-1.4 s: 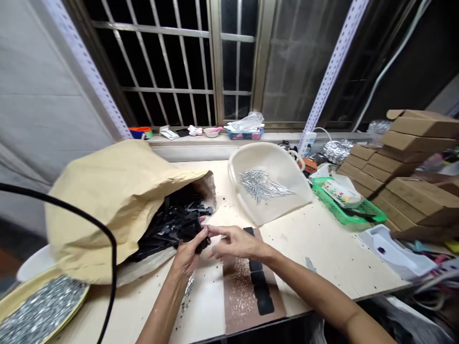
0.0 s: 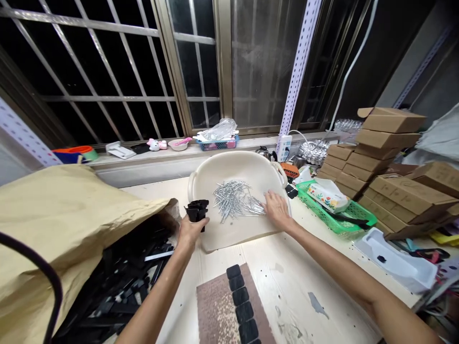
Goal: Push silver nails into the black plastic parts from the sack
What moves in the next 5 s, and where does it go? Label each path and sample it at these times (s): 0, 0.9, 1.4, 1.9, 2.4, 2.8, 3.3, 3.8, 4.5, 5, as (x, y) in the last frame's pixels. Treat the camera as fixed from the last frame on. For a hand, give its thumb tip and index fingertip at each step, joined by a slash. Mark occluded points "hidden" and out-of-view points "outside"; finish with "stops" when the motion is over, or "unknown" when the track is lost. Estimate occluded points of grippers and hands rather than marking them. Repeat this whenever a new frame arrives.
bunch of black plastic parts: (197, 211) (182, 275) (191, 284) (194, 285) (200, 285) (182, 293) (195, 277) (198, 280) (174, 276) (180, 272)
silver nail: hidden (242, 207) (197, 259) (208, 271) (195, 268) hidden hidden hidden hidden hidden
silver nail: hidden hidden hidden hidden hidden (251, 215) (230, 227) (205, 253) hidden hidden
silver nail: hidden hidden hidden hidden hidden hidden hidden hidden (250, 210) (197, 252)
left hand: (210, 218)/(203, 214) (203, 283)/(199, 277) (210, 293)/(205, 282) (205, 290)/(198, 279) (207, 289)/(203, 278) (205, 292)/(202, 281) (200, 289)/(197, 279) (212, 294)/(205, 285) (194, 287)/(192, 276) (201, 284)/(194, 273)
right hand: (265, 204)/(267, 197) (239, 208)/(239, 206) (198, 266)/(203, 267) (214, 270)/(219, 268) (207, 276)/(196, 257) (254, 217)/(255, 220) (236, 225)/(233, 225) (217, 247)/(210, 229) (255, 214)/(257, 212) (209, 251)/(206, 249)

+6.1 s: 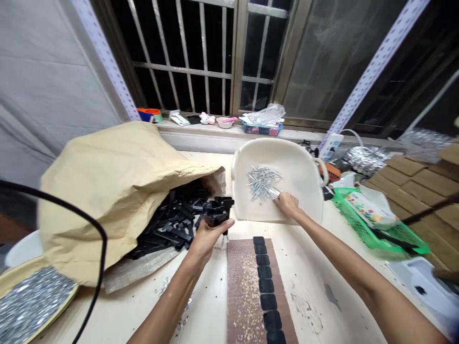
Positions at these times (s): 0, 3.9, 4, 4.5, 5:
bunch of black plastic parts: (217, 212) (227, 213) (230, 214) (237, 226) (230, 236)
silver nail: hidden hidden hidden (254, 212) (235, 230)
left hand: (234, 221)/(229, 213) (244, 226)/(237, 215) (245, 226)/(238, 215) (252, 240)/(246, 226) (247, 255)/(241, 236)
right hand: (278, 199)/(279, 202) (374, 202)/(372, 204) (371, 196)/(365, 198) (264, 201)/(265, 180) (247, 215)/(247, 191)

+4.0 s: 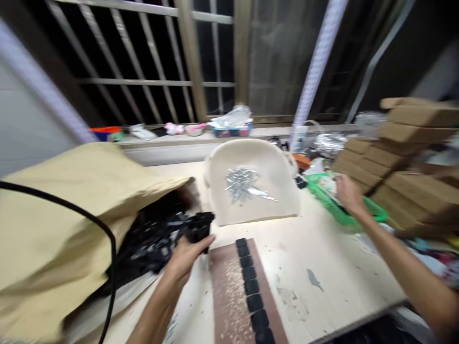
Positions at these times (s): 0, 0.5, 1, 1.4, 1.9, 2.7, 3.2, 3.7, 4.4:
bunch of black plastic parts: (196, 228) (204, 240) (193, 254) (175, 301) outside outside outside (125, 320) (192, 288)
silver nail: hidden (206, 225) (178, 253) outside hidden hidden hidden hidden hidden
left hand: (213, 238)/(207, 228) (221, 251)/(215, 237) (213, 269)/(207, 251) (206, 328)/(197, 278) outside unknown
right hand: (326, 180)/(323, 182) (212, 212)/(214, 189) (186, 234)/(186, 207) outside/(114, 338) outside unknown

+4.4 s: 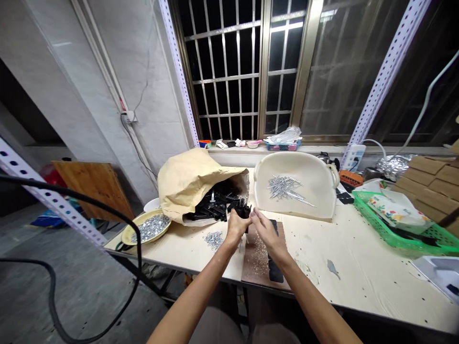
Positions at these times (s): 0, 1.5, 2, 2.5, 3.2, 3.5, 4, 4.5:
bunch of black plastic parts: (242, 211) (231, 204) (230, 195) (226, 197) (240, 207) (243, 200) (253, 214) (247, 216)
black plastic part with nail: hidden hidden hidden hidden (252, 196) (277, 203) (287, 218) (269, 251)
left hand: (256, 216)/(248, 208) (241, 208)/(239, 199) (241, 205)/(234, 197) (238, 203)/(230, 195) (252, 209)/(247, 210) (243, 210)/(243, 205) (262, 211)/(259, 210) (254, 260)/(258, 267)
right hand: (251, 216)/(249, 210) (235, 196)/(235, 191) (242, 197)/(236, 190) (253, 203)/(250, 197) (250, 193)/(247, 193) (277, 196)/(274, 197) (287, 212)/(284, 212) (267, 261)/(263, 245)

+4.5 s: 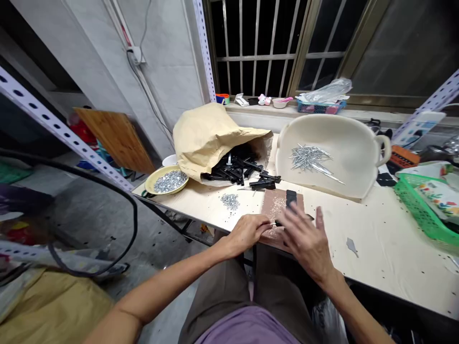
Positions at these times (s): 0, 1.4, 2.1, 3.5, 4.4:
black plastic part with nail: (290, 221) (272, 215) (280, 218) (291, 224) (284, 219)
small silver metal piece: hidden (247, 206) (257, 208) (263, 209) (265, 207)
left hand: (272, 226)/(274, 233) (248, 204)/(248, 208) (257, 206)/(260, 208) (263, 207)/(264, 207) (267, 205)/(267, 206)
right hand: (286, 230)/(285, 214) (267, 216)/(261, 211) (272, 218)/(266, 214) (276, 216)/(273, 216) (272, 213)/(274, 214)

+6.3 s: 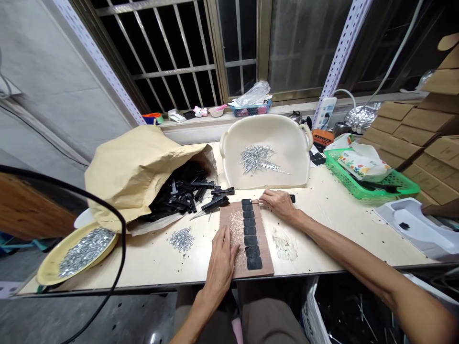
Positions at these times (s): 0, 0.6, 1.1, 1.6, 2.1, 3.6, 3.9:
black plastic part with nail: (278, 200) (278, 198) (278, 206) (281, 218) hidden hidden hidden
left hand: (237, 245)/(232, 225) (234, 244)/(232, 225) (234, 244)/(233, 224) (235, 243)/(234, 224) (233, 248)/(233, 231) (195, 237)/(195, 241) (196, 234)/(198, 236)
right hand: (260, 200)/(262, 200) (260, 213)/(262, 216) (260, 214)/(264, 215) (265, 225)/(267, 226) (266, 233)/(260, 233) (214, 227)/(212, 225) (211, 233)/(209, 227)

